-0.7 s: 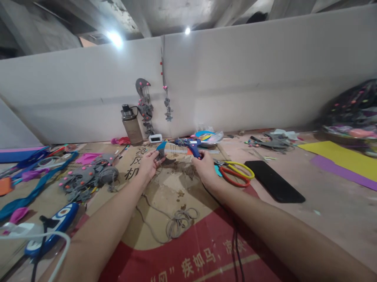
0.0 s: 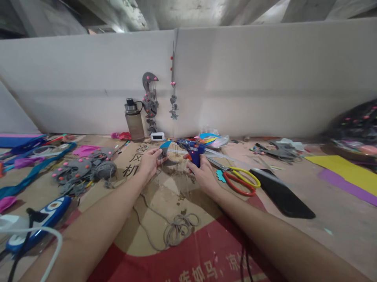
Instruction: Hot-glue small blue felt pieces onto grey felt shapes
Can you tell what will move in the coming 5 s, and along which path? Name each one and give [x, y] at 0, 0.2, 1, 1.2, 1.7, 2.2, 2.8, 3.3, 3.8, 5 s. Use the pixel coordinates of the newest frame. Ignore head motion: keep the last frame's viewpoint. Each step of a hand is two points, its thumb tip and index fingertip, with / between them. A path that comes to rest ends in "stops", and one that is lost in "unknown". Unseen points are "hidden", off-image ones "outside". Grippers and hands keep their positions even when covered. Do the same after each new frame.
blue hot glue gun: [194, 151] [189, 153] [188, 153] [188, 155] [187, 155] [187, 155] [188, 155] [190, 153] [194, 151] [198, 161]
blue and grey crescent shape: [164, 151] [164, 151] [169, 150] [170, 151] [170, 152] [170, 152] [170, 152] [169, 150] [167, 147] [168, 142]
left hand: [162, 150]/[162, 149] [164, 149]/[164, 148] [168, 149]/[167, 149] [170, 150]/[168, 149] [171, 151]/[170, 150] [170, 150]/[170, 150] [170, 150]/[169, 149] [169, 149]/[168, 149] [166, 146]/[164, 146] [167, 142]/[166, 141]
right hand: [189, 162]/[187, 156] [187, 161]/[186, 160] [185, 161]/[183, 156] [185, 163]/[184, 158] [185, 163]/[184, 158] [185, 164]/[184, 157] [186, 163]/[185, 158] [188, 161]/[187, 156] [192, 158]/[193, 158] [172, 145]/[170, 146]

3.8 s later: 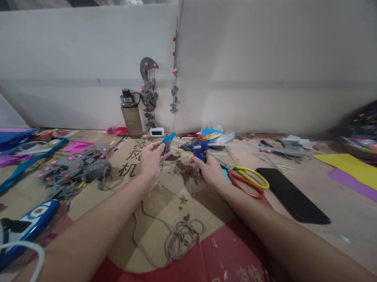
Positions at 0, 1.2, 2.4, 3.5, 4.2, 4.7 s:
blue hot glue gun: [198, 149] [201, 162] stops
right hand: [194, 157]/[195, 156] [173, 142]/[171, 143] [182, 138]/[179, 138] [179, 139]/[179, 143] [178, 140]/[176, 143] [172, 143]/[168, 143]

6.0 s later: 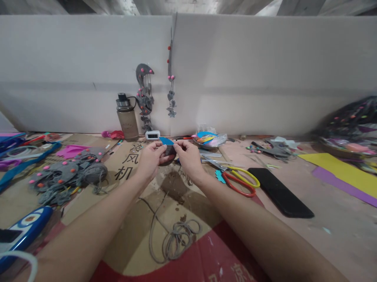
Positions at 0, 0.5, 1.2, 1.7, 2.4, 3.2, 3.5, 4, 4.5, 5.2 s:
blue hot glue gun: [196, 164] [196, 164] [196, 164] [196, 164] [192, 165] [182, 157] [178, 153] [177, 154] [179, 154] [190, 149]
blue and grey crescent shape: [168, 147] [169, 148] [158, 147] [152, 149] [157, 150] stops
left hand: [169, 145]/[167, 145] [166, 146]/[167, 147] [154, 143]/[154, 145] [147, 145]/[147, 145] [156, 147]/[153, 149] [160, 149]/[156, 150] [160, 151]/[156, 151] [161, 151]/[157, 151] [160, 149]/[156, 150] [158, 148]/[153, 150]
right hand: [176, 144]/[172, 146] [175, 145]/[173, 148] [169, 151]/[169, 148] [154, 175]/[156, 176] [195, 174]/[197, 166] unknown

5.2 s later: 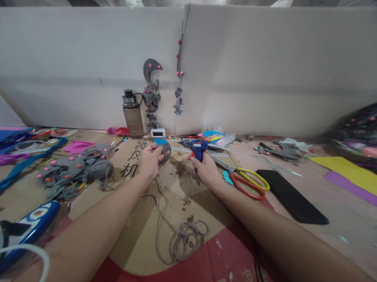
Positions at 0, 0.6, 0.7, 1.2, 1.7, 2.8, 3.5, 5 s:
blue hot glue gun: [197, 147] [190, 158] [194, 158] [207, 158] stops
blue and grey crescent shape: [164, 146] [165, 138] [170, 140] [173, 143] [177, 147] [177, 149] [175, 150] [175, 141]
left hand: [164, 146]/[159, 147] [166, 142]/[163, 140] [170, 145]/[169, 141] [174, 144]/[170, 144] [177, 146]/[173, 146] [174, 145]/[174, 145] [170, 145]/[171, 143] [180, 144]/[179, 141]
right hand: [191, 157]/[192, 153] [191, 155]/[197, 158] [177, 152]/[182, 148] [180, 147]/[179, 148] [186, 144]/[185, 146] [183, 145]/[185, 147] [184, 149]/[183, 146] [181, 147]/[178, 149]

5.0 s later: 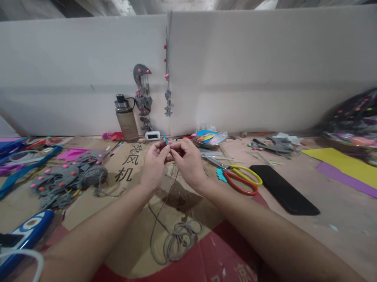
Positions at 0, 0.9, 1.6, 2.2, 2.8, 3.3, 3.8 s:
blue hot glue gun: [198, 157] [198, 157] [198, 157] [188, 162] [186, 139] [171, 149] [170, 152]
blue and grey crescent shape: [166, 143] [171, 143] [153, 140] [137, 138] [142, 138] [151, 144] [155, 145]
left hand: [170, 145]/[169, 143] [172, 147]/[171, 143] [152, 139]/[152, 138] [134, 138]/[133, 138] [140, 139]/[140, 139] [149, 143]/[149, 143] [153, 144]/[152, 145]
right hand: [171, 149]/[169, 150] [172, 147]/[170, 149] [167, 158]/[165, 159] [187, 158]/[192, 160] [183, 152]/[185, 144] [169, 159]/[168, 155] [169, 160]/[168, 155]

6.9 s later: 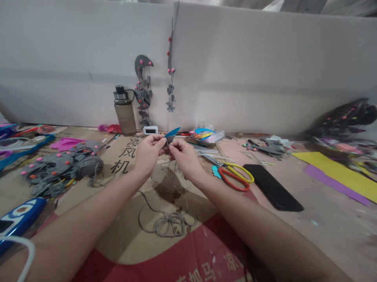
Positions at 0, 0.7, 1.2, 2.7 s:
right hand: [170, 146]/[169, 149] [173, 142]/[174, 146] [174, 143]/[174, 145] [177, 138]/[180, 143]

